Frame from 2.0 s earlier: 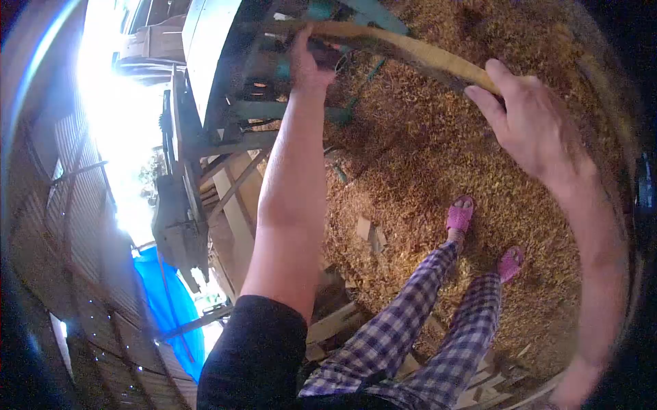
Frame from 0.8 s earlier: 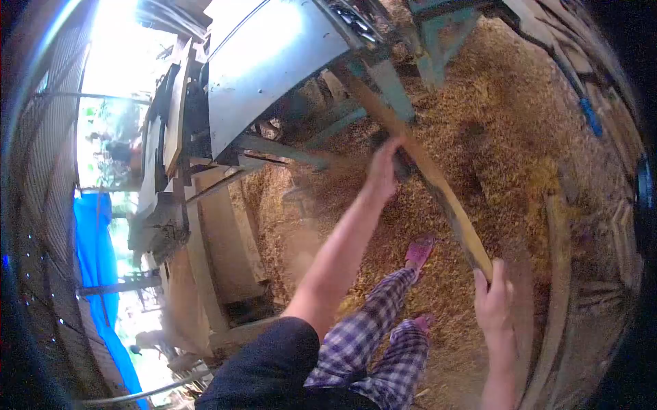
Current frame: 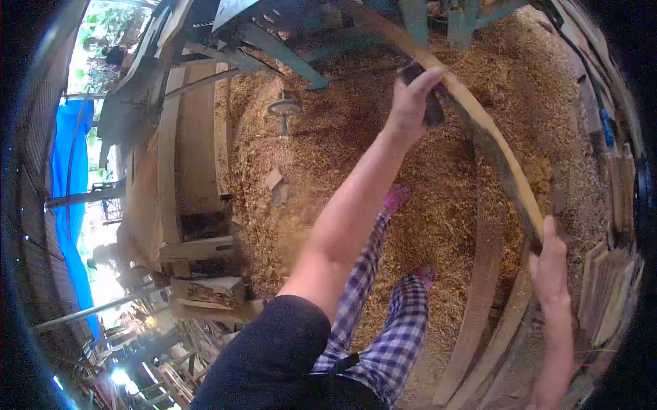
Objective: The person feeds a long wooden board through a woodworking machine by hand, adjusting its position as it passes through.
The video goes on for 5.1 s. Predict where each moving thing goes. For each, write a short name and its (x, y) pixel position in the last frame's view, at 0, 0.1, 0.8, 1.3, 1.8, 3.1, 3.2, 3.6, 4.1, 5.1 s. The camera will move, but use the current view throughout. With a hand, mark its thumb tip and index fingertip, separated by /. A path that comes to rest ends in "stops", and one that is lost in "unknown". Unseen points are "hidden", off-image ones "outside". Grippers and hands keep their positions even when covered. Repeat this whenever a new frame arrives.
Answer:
long narrow wooden board: (467, 106) (470, 131) (455, 59) (391, 36) (433, 141) (380, 146) (369, 142) (406, 186) (394, 247) (250, 198)
small dark cylindrical object: (423, 94) (439, 136) (423, 38) (348, 20) (403, 160) (377, 160) (367, 154) (394, 270) hidden hidden
left hand: (437, 71)/(438, 72) (459, 117)/(445, 105) (430, 17)/(432, 22) outside (422, 135)/(423, 126) (389, 154)/(391, 151) (380, 156)/(381, 153) (428, 268)/(435, 269) (404, 311)/(411, 299) (244, 247)/(259, 250)
right hand: (536, 251)/(545, 217) (533, 291)/(543, 260) (485, 193)/(502, 174) (458, 126)/(461, 99) (503, 319)/(523, 285) (448, 329)/(466, 306) (426, 330)/(449, 307) outside/(493, 387) outside/(442, 405) (250, 379)/(272, 374)

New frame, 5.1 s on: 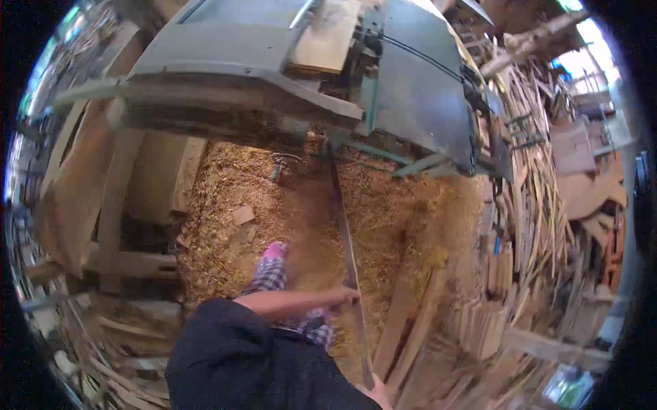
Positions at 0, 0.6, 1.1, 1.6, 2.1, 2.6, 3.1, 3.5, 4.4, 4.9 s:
long narrow wooden board: (349, 261) (319, 282) (282, 246) (286, 248) (294, 256) (298, 261) (278, 269) (291, 257) (299, 254) (269, 241)
small dark cylindrical object: hidden (305, 272) (275, 224) (280, 219) (284, 232) (283, 243) (263, 278) (286, 252) (296, 263) (269, 253)
left hand: (360, 295)/(356, 296) (320, 270)/(319, 269) (286, 231)/(284, 227) (292, 225)/(292, 222) (299, 232)/(296, 230) (296, 243)/(293, 241) (271, 285)/(269, 276) (296, 257)/(292, 251) (306, 264)/(304, 257) (278, 255)/(277, 248)
right hand: (358, 383)/(369, 372) (313, 384)/(314, 376) (239, 345)/(259, 337) (241, 340)/(261, 331) (262, 348)/(281, 335) (274, 355)/(292, 345) (241, 371)/(252, 369) (269, 330)/(277, 328) (285, 343)/(294, 341) (257, 348)/(264, 345)

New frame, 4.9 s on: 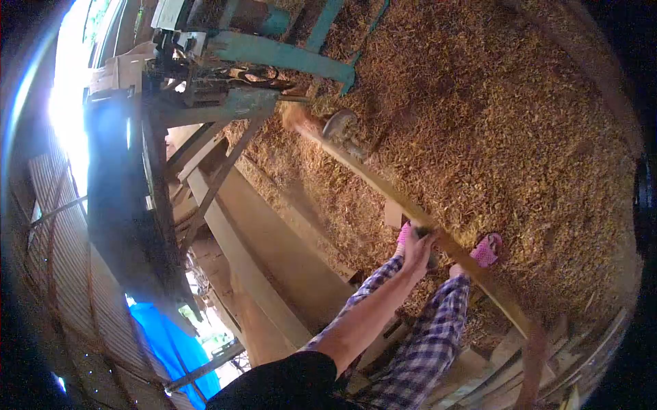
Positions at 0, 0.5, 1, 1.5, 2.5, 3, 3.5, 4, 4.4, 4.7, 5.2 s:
long narrow wooden board: (421, 218) (345, 187) (370, 234) (422, 246) (430, 156) (440, 166) (438, 162) (429, 165) (460, 196) (448, 182) (468, 229)
small dark cylindrical object: (425, 242) (322, 177) (363, 246) (426, 309) (423, 172) (436, 186) (433, 179) (423, 183) (472, 225) (450, 204) (482, 273)
left hand: (436, 230)/(427, 222) (329, 170)/(328, 170) (372, 239)/(375, 236) (442, 301)/(445, 293) (429, 151)/(426, 151) (441, 164)/(439, 164) (442, 163)/(439, 163) (437, 171)/(431, 169) (480, 207)/(474, 203) (461, 189)/(454, 186) (496, 254)/(488, 248)
right hand: (523, 342)/(530, 330) (413, 255)/(418, 239) (471, 327)/(476, 310) outside/(496, 399) (512, 268)/(522, 257) (527, 272)/(537, 262) (528, 270)/(534, 259) (504, 288)/(516, 279) (565, 313)/(574, 299) (542, 309)/(548, 297) (553, 368)/(566, 353)

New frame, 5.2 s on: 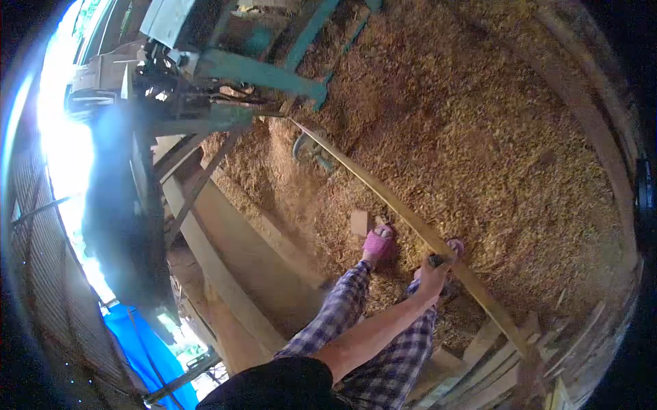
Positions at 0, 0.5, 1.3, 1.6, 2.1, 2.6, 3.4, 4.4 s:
long narrow wooden board: (426, 234) (457, 193) (417, 62) (421, 67) (413, 65) (420, 84) (459, 72) (493, 94)
small dark cylindrical object: (439, 272) (475, 232) (385, 63) (415, 75) (395, 62) (434, 86) (487, 78) (560, 136)
left hand: (451, 255)/(443, 249) (493, 220)/(478, 215) (393, 50)/(387, 51) (426, 66)/(419, 70) (407, 55)/(399, 56) (443, 75)/(426, 71) (487, 67)/(478, 69) (544, 115)/(534, 119)
right hand: (523, 357)/(534, 343) (563, 335)/(576, 318) (514, 140)/(514, 123) (516, 151)/(518, 142) (491, 139)/(489, 126) (530, 165)/(530, 158) (595, 160)/(587, 145) (634, 219)/(629, 219)

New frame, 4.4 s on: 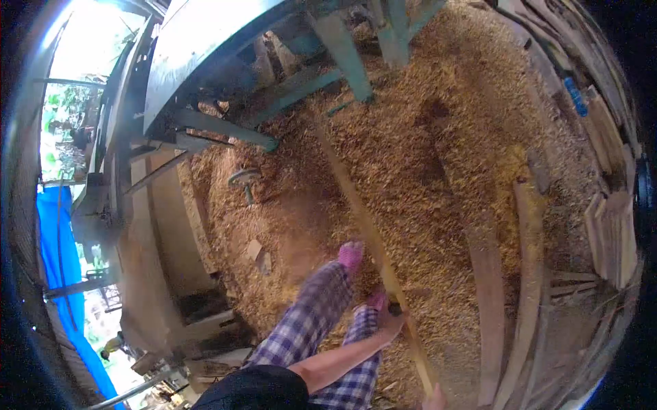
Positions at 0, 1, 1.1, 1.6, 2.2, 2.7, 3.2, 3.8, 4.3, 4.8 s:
long narrow wooden board: (375, 246) (373, 169) (380, 182) (368, 155) (412, 274) (391, 198) (385, 191) (412, 241) (395, 255) (382, 178)
small dark cylindrical object: (394, 311) (359, 160) (369, 173) (346, 138) (429, 304) (387, 197) (383, 193) (440, 296) (415, 300) (362, 161)
left hand: (392, 290)/(387, 284) (364, 153)/(361, 154) (377, 167)/(373, 168) (362, 138)/(359, 139) (447, 305)/(432, 298) (396, 197)/(389, 193) (392, 187)/(386, 184) (449, 292)/(433, 281) (425, 299)/(411, 288) (376, 160)/(372, 155)
right hand: (429, 395)/(428, 390) (420, 242)/(421, 233) (425, 262)/(425, 254) (416, 229)/(415, 211) (499, 382)/(503, 363) (445, 303)/(451, 282) (444, 286)/(448, 270) (477, 378)/(482, 365) (452, 382)/(458, 368) (426, 258)/(432, 235)

